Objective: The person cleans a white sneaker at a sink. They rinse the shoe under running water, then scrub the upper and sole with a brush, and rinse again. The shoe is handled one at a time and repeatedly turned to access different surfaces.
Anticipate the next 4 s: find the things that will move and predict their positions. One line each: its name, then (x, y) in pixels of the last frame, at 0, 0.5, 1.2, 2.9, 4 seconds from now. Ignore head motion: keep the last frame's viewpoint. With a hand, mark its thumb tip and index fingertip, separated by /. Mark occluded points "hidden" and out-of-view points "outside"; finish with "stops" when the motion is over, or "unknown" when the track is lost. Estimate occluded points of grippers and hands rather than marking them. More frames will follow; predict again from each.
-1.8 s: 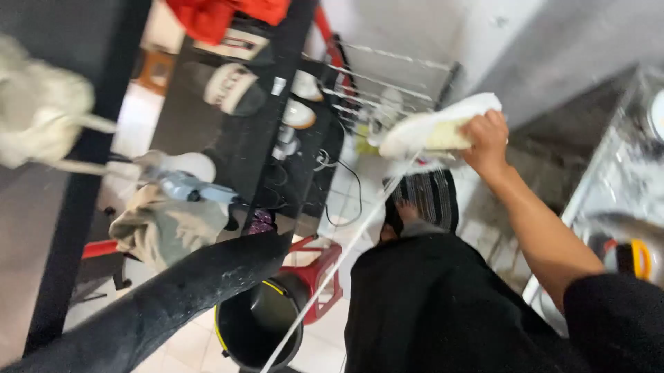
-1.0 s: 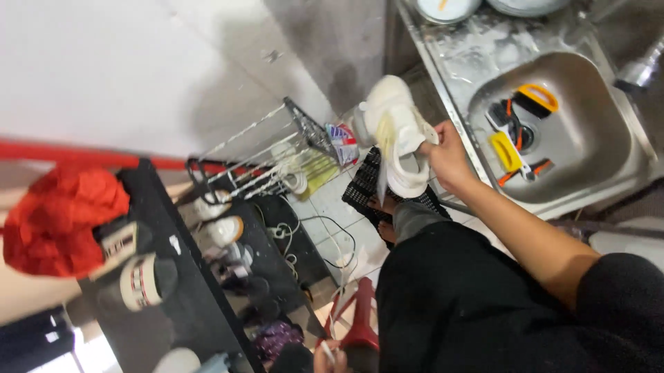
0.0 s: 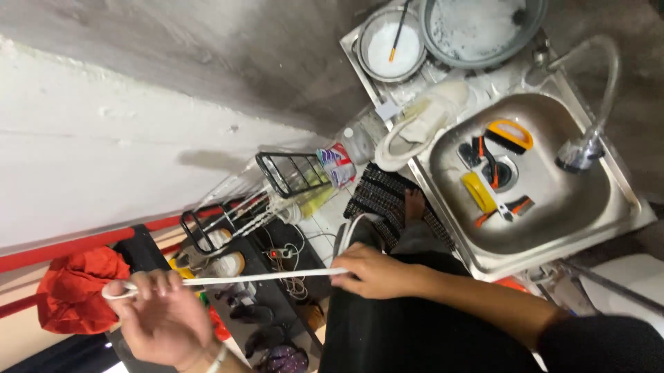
white sneaker with yellowish side panel: (284, 205) (284, 205) (284, 205) (284, 205) (265, 197)
white shoelace: (259, 277) (432, 200) (435, 141) hidden hidden
left hand: (152, 291)/(137, 284) (379, 232)/(380, 232) (278, 227)/(282, 214) (283, 239)/(279, 231) (201, 302)/(194, 303)
right hand: (335, 287)/(331, 279) (505, 157)/(485, 167) (438, 109)/(433, 128) (346, 246)/(354, 244) (252, 248)/(242, 239)

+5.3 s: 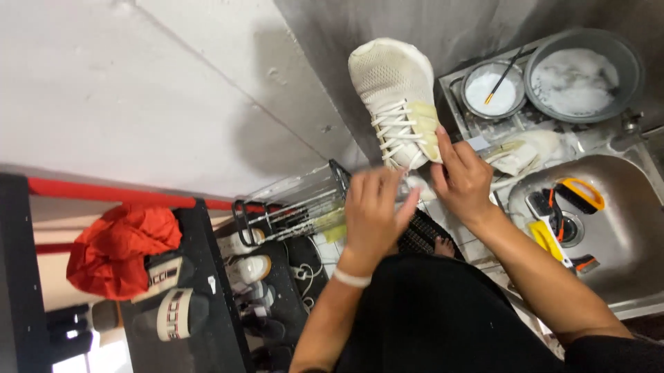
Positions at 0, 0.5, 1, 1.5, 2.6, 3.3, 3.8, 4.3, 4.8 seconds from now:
white sneaker with yellowish side panel: (399, 109) (452, 69) (435, 86) (418, 91) (380, 167) (353, 176) (350, 196) (354, 190) (377, 180)
white shoelace: (396, 135) (421, 160) (416, 151) (381, 166) (347, 239) (329, 202) (366, 224) (378, 216) (387, 219)
left hand: (414, 186)/(405, 178) (411, 280)/(395, 281) (341, 285)/(362, 286) (365, 216)/(341, 209) (270, 322)/(283, 334) (363, 207)/(368, 206) (385, 218)/(379, 234) (345, 264)/(357, 268) (345, 293)/(369, 279)
right hand: (444, 159)/(438, 133) (480, 116)/(480, 87) (469, 129)/(485, 109) (445, 170)/(440, 141) (428, 173)/(411, 155) (395, 205)/(384, 194) (405, 212)/(389, 194) (430, 187)/(415, 178) (441, 186)/(427, 173)

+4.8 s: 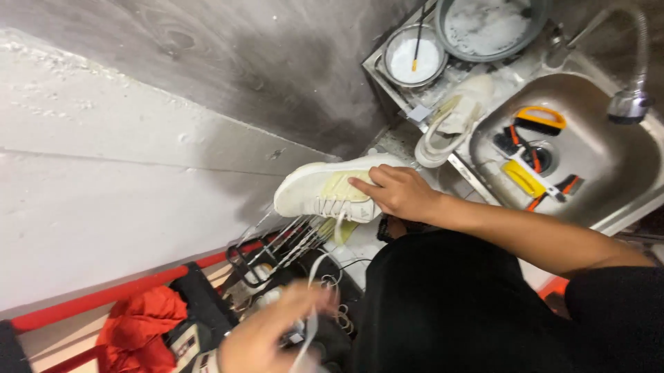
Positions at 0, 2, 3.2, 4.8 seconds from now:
white sneaker with yellowish side panel: (337, 191) (368, 157) (302, 83) (325, 155)
white shoelace: (324, 249) (346, 220) (316, 182) (255, 305)
left hand: (296, 343)/(316, 319) (308, 252)/(312, 248) (238, 372)/outside (264, 349)/(290, 326)
right hand: (372, 190)/(354, 184) (391, 183)/(375, 163) (370, 106)/(347, 90) (360, 156)/(358, 163)

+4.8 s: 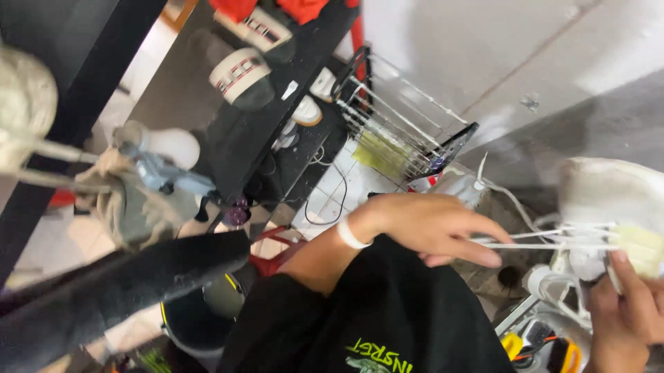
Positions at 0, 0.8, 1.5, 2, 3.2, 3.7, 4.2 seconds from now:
white sneaker with yellowish side panel: (612, 212) (611, 201) (592, 216) (585, 222) (544, 220) (568, 231) (548, 220)
white shoelace: (539, 240) (502, 261) (490, 213) (525, 244) (533, 258) (515, 243) (495, 236)
left hand: (488, 264)/(494, 272) (466, 233)/(474, 229) (406, 184)/(389, 201) (451, 210)/(460, 196) (513, 270)/(497, 290) (427, 248)/(463, 243) (502, 235)/(531, 223)
right hand: (619, 258)/(615, 260) (624, 244)/(607, 224) unknown

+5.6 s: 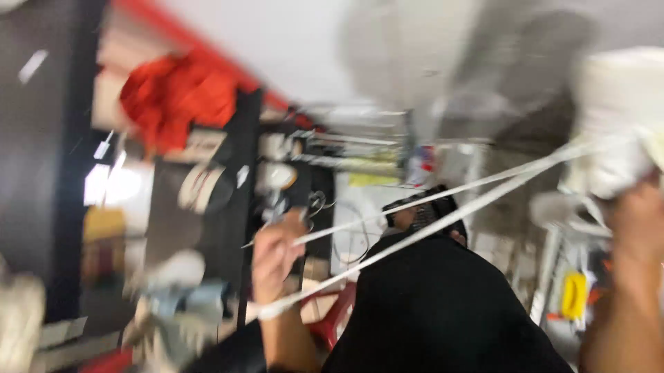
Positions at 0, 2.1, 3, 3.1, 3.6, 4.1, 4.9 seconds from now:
white sneaker with yellowish side panel: hidden (482, 138) (379, 132) stops
white shoelace: (436, 212) hidden (348, 252) (292, 221) (428, 227) (510, 265) outside
left hand: (296, 244)/(305, 244) (181, 283)/(167, 306) (299, 214)/(289, 231) (239, 179)/(245, 193) (414, 231)/(434, 190) (548, 269)/(549, 251) (600, 270)/(602, 263)
right hand: (635, 168)/(663, 155) (504, 160)/(507, 147) (320, 173)/(306, 182) (309, 197)/(299, 218) (408, 213)/(402, 200) (591, 250)/(556, 226) outside

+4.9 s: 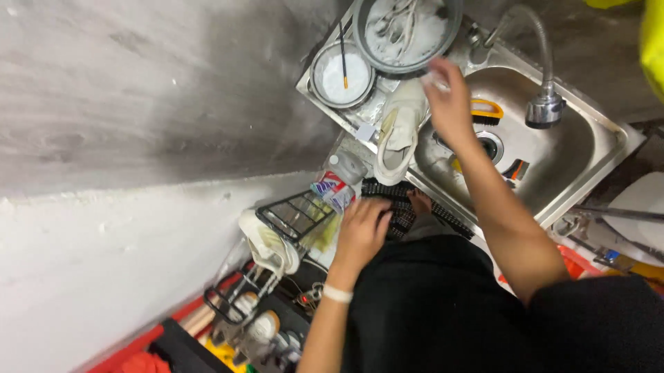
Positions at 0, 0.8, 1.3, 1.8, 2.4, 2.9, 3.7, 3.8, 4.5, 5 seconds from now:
white sneaker with yellowish side panel: (399, 130) (376, 147) (398, 178) (383, 140) (384, 143) (384, 141) (384, 144) (385, 144) (386, 144) (377, 147)
black and orange handled brush: (515, 173) (515, 173) (515, 173) (515, 173) (502, 179) (508, 137) outside (458, 27) (543, 147) (488, 102)
left hand: (390, 212)/(389, 204) (349, 157)/(359, 151) (356, 166)/(362, 164) (377, 165)/(371, 132) (379, 158)/(381, 126) (376, 155)/(377, 129) (371, 137)/(377, 133) (371, 139)/(377, 134) (379, 158)/(383, 132) (367, 164)/(369, 131)
right hand: (430, 81)/(439, 60) (416, 174)/(418, 148) (389, 200)/(393, 164) (446, 169)/(448, 150) (510, 162)/(524, 169) (505, 132)/(513, 124) (464, 18)/outside (463, 41)/(466, 25) (528, 140)/(535, 131) (483, 105)/(493, 95)

